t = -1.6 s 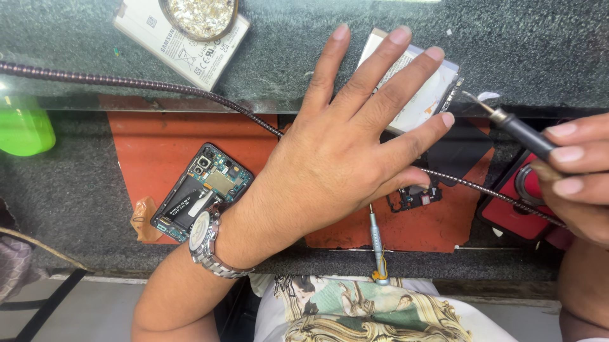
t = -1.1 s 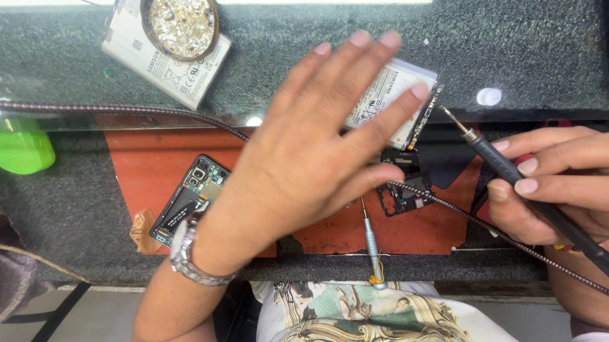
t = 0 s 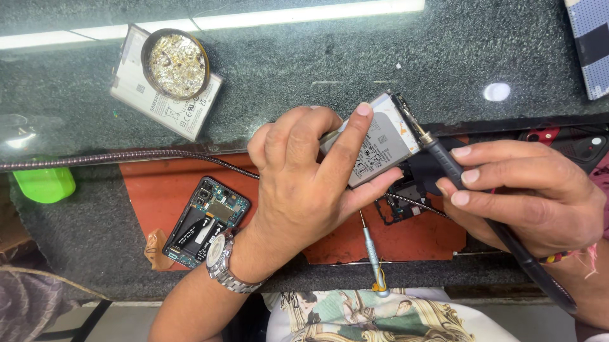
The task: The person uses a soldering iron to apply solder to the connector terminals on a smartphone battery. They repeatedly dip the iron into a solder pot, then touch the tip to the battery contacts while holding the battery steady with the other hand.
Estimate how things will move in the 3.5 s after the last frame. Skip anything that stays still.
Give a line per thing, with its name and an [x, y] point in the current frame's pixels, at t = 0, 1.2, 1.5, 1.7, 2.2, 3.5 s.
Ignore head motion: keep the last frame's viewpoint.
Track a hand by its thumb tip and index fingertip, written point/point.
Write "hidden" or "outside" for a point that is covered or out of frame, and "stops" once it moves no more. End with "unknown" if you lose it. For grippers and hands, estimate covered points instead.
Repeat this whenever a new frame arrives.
black soldering iron: [481, 204] [480, 208] [486, 205] [516, 179] [506, 183] [484, 194]
right hand: [439, 198]/[456, 198] [440, 200]/[456, 204] [442, 193]/[464, 194] [476, 170]/[514, 158] [465, 170]/[508, 157] [446, 179]/[484, 174]

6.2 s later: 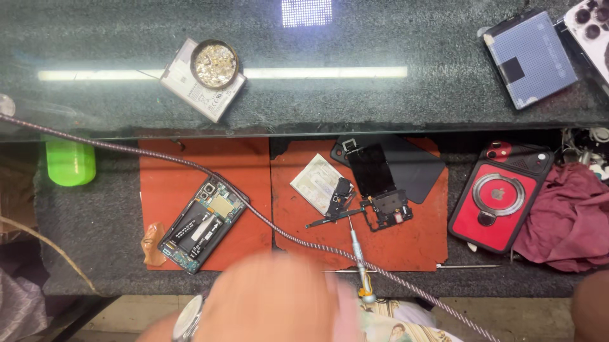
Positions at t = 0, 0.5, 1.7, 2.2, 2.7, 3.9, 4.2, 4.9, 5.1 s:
black soldering iron: hidden [560, 147] [378, 197] [443, 184] [517, 123] [486, 123] [490, 139] [471, 145] [469, 143]
silver phone battery: [320, 183] [325, 186] [319, 196] [328, 174] [338, 121] [365, 131] [373, 147] [366, 149] [365, 147]
small black speaker module: [340, 198] [340, 198] [342, 195] [382, 182] [458, 63] stops
left hand: [371, 265]/[345, 240] [306, 197]/[323, 151] [316, 225]/[324, 169] [328, 209]/[332, 141] [348, 171]/[344, 90] [374, 131]/[384, 103] [380, 145]/[390, 114] [376, 151]/[388, 112] [375, 147]/[386, 109]
right hand: outside [506, 145]/[539, 136] [346, 227]/[366, 211] [377, 217]/[422, 180] [426, 144]/[485, 141] [423, 145]/[473, 119] [429, 158]/[478, 140] [413, 147]/[458, 133] [413, 140]/[457, 129]

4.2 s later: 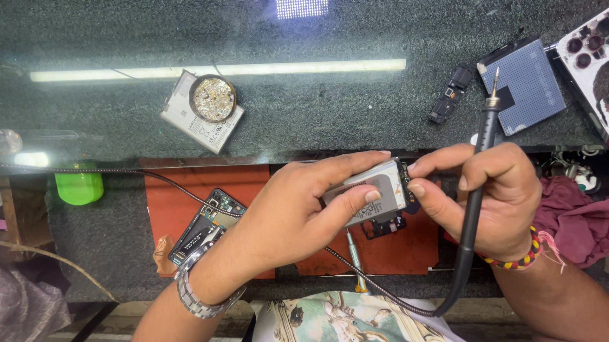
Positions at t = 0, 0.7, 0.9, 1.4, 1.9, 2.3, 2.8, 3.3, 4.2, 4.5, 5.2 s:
black soldering iron: [478, 176] [459, 182] [458, 180] [474, 165] [456, 180] [440, 193] [432, 198] [431, 198] [432, 195] [436, 195] [437, 194]
silver phone battery: [367, 192] [362, 193] [361, 191] [340, 165] [336, 159] stops
left hand: [374, 194]/[384, 157] [370, 199]/[382, 157] [369, 196]/[380, 155] [346, 156]/[345, 118] [337, 141]/[338, 114] [338, 141]/[338, 113] [341, 139]/[340, 113] stops
right hand: [421, 188]/[466, 177] [406, 179]/[448, 171] [406, 172]/[447, 167] [436, 172]/[463, 153] [423, 169]/[422, 160] [394, 179]/[404, 170] [390, 186]/[396, 176] [392, 185]/[399, 175] [391, 183]/[398, 173] [393, 182]/[401, 173] [391, 179]/[403, 171]

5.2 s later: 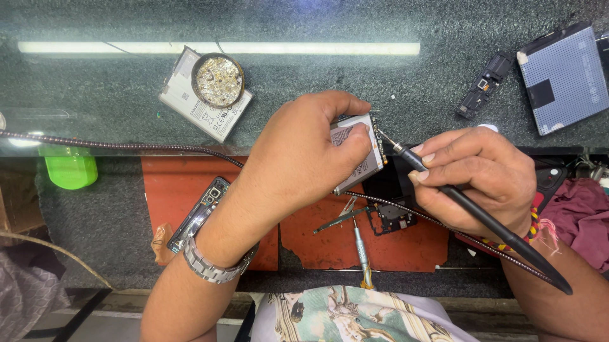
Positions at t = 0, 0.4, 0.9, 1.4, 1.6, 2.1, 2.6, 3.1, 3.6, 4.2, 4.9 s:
black soldering iron: [463, 199] [464, 200] [460, 201] [461, 201] [460, 201] [456, 203] [460, 203] [468, 202] [473, 201] [473, 202] [457, 87]
silver phone battery: [354, 153] [355, 154] [356, 154] [359, 158] [360, 159] [361, 161] [362, 161] [362, 162] [361, 151] stops
left hand: [363, 129]/[361, 107] [365, 131]/[363, 108] [367, 131]/[379, 106] [368, 130]/[378, 117] [370, 128]/[378, 119] [368, 128]/[376, 118] [370, 128]/[376, 117] [370, 127]/[376, 119] [366, 129]/[362, 94] [376, 202]/[354, 92] [376, 188]/[364, 106]
right hand: [411, 180]/[427, 173] [412, 179]/[429, 174] [409, 179]/[425, 172] [409, 180]/[425, 175] [409, 182]/[424, 176] [408, 182]/[420, 178] [409, 186]/[423, 180] [413, 184]/[428, 178] [414, 181]/[429, 174] [413, 182]/[427, 175] [377, 74]/[381, 50]

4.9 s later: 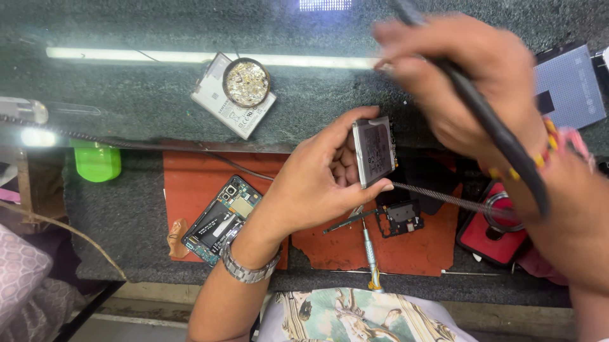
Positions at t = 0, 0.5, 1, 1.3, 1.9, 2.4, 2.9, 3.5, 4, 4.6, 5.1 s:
black soldering iron: [466, 93] [293, 98] [383, 113] [435, 122] [536, 140] [518, 147] [531, 151] [520, 153] [531, 154] [522, 155] [518, 154]
silver phone battery: [375, 151] [377, 148] [383, 136] [383, 136] [379, 148] stops
round solder tin: [246, 83] [238, 86] [443, 58] [450, 72] stops
left hand: [388, 188]/[377, 112] [392, 187]/[378, 141] [397, 178]/[391, 95] [396, 179]/[391, 96] [393, 190]/[382, 108] stops
right hand: [393, 81]/[397, 59] [266, 110]/[248, 62] [453, 84]/[462, 34] [473, 123]/[483, 98] [502, 127]/[524, 122] [469, 124]/[492, 116] [478, 126]/[498, 118] [467, 131]/[486, 121] [475, 126]/[498, 121] [468, 129]/[491, 122] [467, 130]/[490, 121]

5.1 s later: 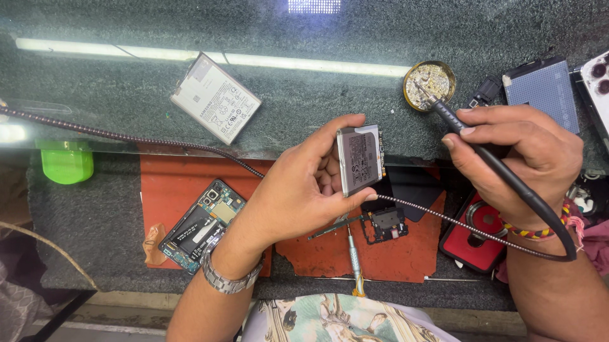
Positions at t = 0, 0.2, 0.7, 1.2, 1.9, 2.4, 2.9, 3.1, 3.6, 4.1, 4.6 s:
black soldering iron: [495, 164] [487, 162] [483, 207] [479, 206] [480, 205] [483, 204] [483, 204] [483, 203] [479, 206] stops
left hand: [371, 198]/[362, 116] [370, 198]/[362, 117] [370, 197]/[361, 119] [371, 199]/[361, 121] [379, 202]/[373, 117] [379, 202]/[373, 118] [379, 204]/[374, 117] [379, 204]/[374, 117] [379, 203]/[373, 116] [381, 203]/[380, 116] [379, 202]/[388, 127]
right hand: [447, 139]/[469, 131] [446, 141]/[463, 134] [437, 189]/[452, 183] [430, 192]/[441, 185] [427, 191]/[441, 186] [430, 190]/[443, 183] [431, 190]/[445, 183] [431, 189]/[445, 182] [428, 193]/[441, 184] stops

